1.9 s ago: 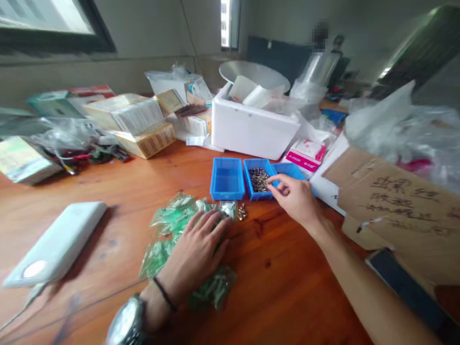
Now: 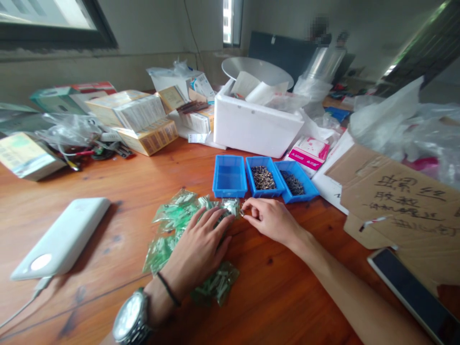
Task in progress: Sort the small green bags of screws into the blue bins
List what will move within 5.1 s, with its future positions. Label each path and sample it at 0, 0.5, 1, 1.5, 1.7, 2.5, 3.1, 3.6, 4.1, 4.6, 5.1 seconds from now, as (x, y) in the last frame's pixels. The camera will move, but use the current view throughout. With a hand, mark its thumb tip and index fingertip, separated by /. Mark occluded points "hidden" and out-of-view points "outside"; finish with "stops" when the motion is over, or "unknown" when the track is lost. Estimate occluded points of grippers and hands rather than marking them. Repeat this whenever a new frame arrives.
small metal screw: (242, 213) (242, 212) (256, 203) hidden hidden hidden hidden hidden hidden hidden hidden
small metal screw: hidden hidden (243, 212) (243, 212) (244, 211) (265, 191) hidden hidden hidden hidden hidden
small metal screw: hidden hidden (246, 205) (246, 205) (246, 205) (246, 205) (246, 205) (257, 201) (271, 177) hidden hidden
right hand: (247, 216)/(244, 213) (245, 214)/(244, 216) (259, 200)/(256, 203) (265, 193)/(265, 196) (249, 216)/(248, 211) (264, 193)/(263, 191) (249, 210)/(249, 207) (255, 201)/(251, 203) (272, 181)/(272, 178) (245, 207)/(241, 201) (241, 208)/(243, 208)

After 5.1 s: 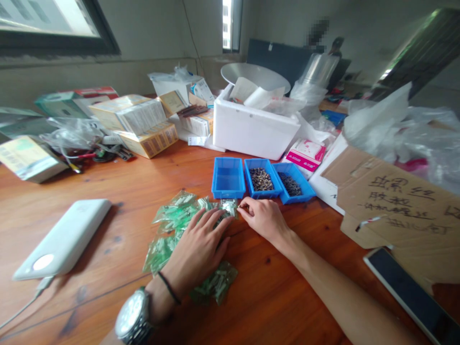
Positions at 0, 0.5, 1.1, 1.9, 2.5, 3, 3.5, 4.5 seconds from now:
small metal screw: (239, 207) (251, 193) hidden hidden hidden hidden hidden hidden
small metal screw: hidden (250, 205) (250, 205) (264, 199) (262, 192) hidden hidden hidden
small green bag of screws: hidden hidden hidden hidden hidden hidden (229, 261) (259, 195)
left hand: (226, 236)/(235, 220) (227, 236)/(234, 220) (227, 236)/(234, 219) (227, 236)/(235, 220) (226, 230)/(233, 217) (217, 217)/(224, 207) (194, 250)/(203, 236) (264, 189)/(246, 199)
right hand: (240, 209)/(242, 209) (253, 192)/(249, 198) (265, 192)/(263, 192) (259, 201)/(256, 199) (265, 192)/(265, 188) (245, 231)/(245, 229) (220, 276)/(225, 264) (266, 186)/(268, 193)

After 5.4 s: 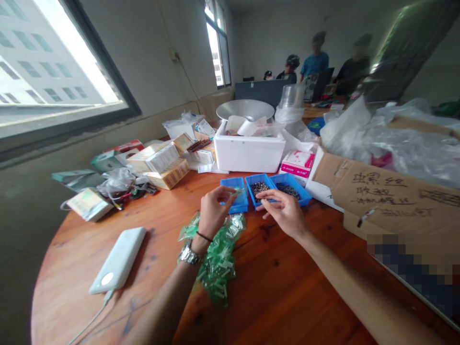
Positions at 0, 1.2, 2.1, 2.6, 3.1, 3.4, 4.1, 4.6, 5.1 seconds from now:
small green bag of screws: (239, 196) (250, 209) (246, 207) (234, 201) (234, 199) (234, 199) (234, 199) (234, 199) hidden
small green bag of screws: (236, 221) (236, 221) (236, 221) (236, 221) (241, 222) (245, 226) (258, 218) (256, 216) (236, 198)
left hand: (237, 196)/(236, 194) (235, 203)/(238, 206) (242, 206)/(243, 204) (233, 206)/(237, 203) (235, 230)/(244, 220) (238, 237)/(245, 231) (257, 218)/(250, 227) (253, 218)/(253, 215) (232, 201)/(233, 197)
right hand: (260, 200)/(258, 198) (258, 207)/(258, 211) (261, 212)/(258, 209) (261, 217)/(258, 220) (259, 221)/(256, 225) (258, 224)/(254, 228) (263, 216)/(267, 221) (261, 220)/(261, 217) (264, 220)/(260, 214)

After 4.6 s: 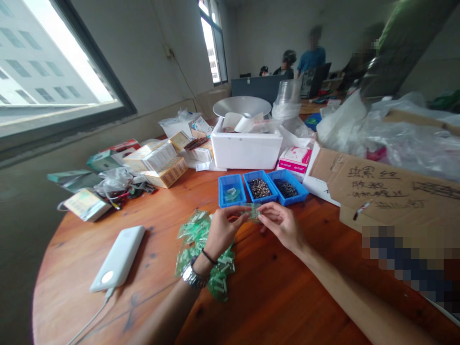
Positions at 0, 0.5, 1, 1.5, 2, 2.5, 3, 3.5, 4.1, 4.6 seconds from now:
small green bag of screws: (254, 212) (234, 195) (233, 195) (233, 195) (233, 195) (233, 195) hidden hidden hidden hidden
small green bag of screws: (201, 218) (201, 218) (201, 218) (203, 224) (254, 223) (251, 218) (233, 194) stops
small green bag of screws: hidden hidden hidden hidden (199, 215) (199, 215) hidden hidden (256, 222) (255, 217)
left hand: (251, 214)/(251, 211) (231, 198)/(231, 194) (206, 234)/(212, 220) (214, 216)/(215, 219) (255, 224)/(243, 227) (252, 218)/(248, 217) (223, 191)/(225, 190) (198, 208)/(202, 206) (259, 220)/(253, 214) (253, 219)/(250, 221)
right hand: (259, 215)/(259, 213) (262, 215)/(258, 210) (258, 220)/(255, 219) (257, 220)/(255, 220) (256, 217)/(255, 221) (259, 220)/(251, 216) (261, 216)/(257, 211) (260, 218)/(257, 217) (258, 216)/(261, 222) (260, 218)/(256, 224)

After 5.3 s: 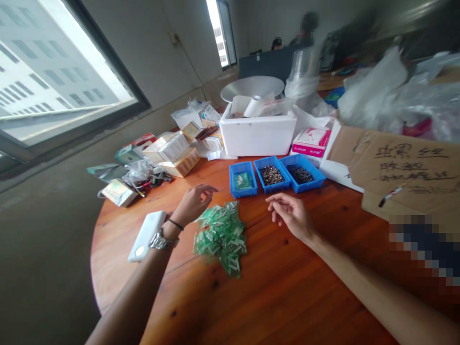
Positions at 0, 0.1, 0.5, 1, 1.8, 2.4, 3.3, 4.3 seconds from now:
small green bag of screws: (204, 217) (204, 217) (204, 217) (197, 212) (265, 203) (263, 198) (243, 180) (243, 180)
left hand: (214, 195)/(219, 193) (208, 212)/(213, 204) (197, 214)/(205, 213) (201, 211)/(203, 211) (267, 200)/(258, 209) (260, 200)/(260, 200) (222, 230)/(226, 217) (250, 205)/(249, 209)
right hand: (271, 203)/(267, 203) (270, 204)/(267, 204) (270, 205)/(266, 208) (268, 207)/(265, 210) (269, 201)/(275, 210) (269, 203)/(267, 199) (270, 204)/(267, 203) (261, 210)/(261, 212)

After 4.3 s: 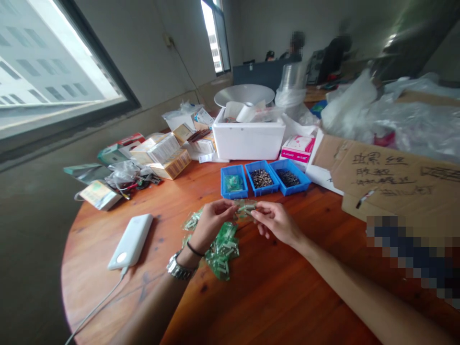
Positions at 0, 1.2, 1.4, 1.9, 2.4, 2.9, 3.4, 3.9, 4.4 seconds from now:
small green bag of screws: (244, 209) (235, 181) (234, 183) (234, 183) (234, 183) (234, 183) (234, 183) hidden hidden
small green bag of screws: hidden hidden hidden hidden (207, 230) (254, 207) (256, 207) (233, 182) (235, 183)
left hand: (241, 207)/(239, 210) (235, 186)/(234, 187) (226, 208)/(226, 208) (213, 230)/(218, 225) (209, 226)/(213, 229) (253, 211)/(247, 212) (253, 211)/(252, 212) (236, 183)/(234, 183) (224, 242)/(240, 228)
right hand: (251, 211)/(250, 214) (262, 206)/(254, 199) (262, 206)/(256, 203) (259, 209)/(255, 212) (257, 211)/(254, 214) (255, 205)/(259, 216) (264, 208)/(252, 203) (264, 205)/(259, 196) (264, 205)/(260, 202)

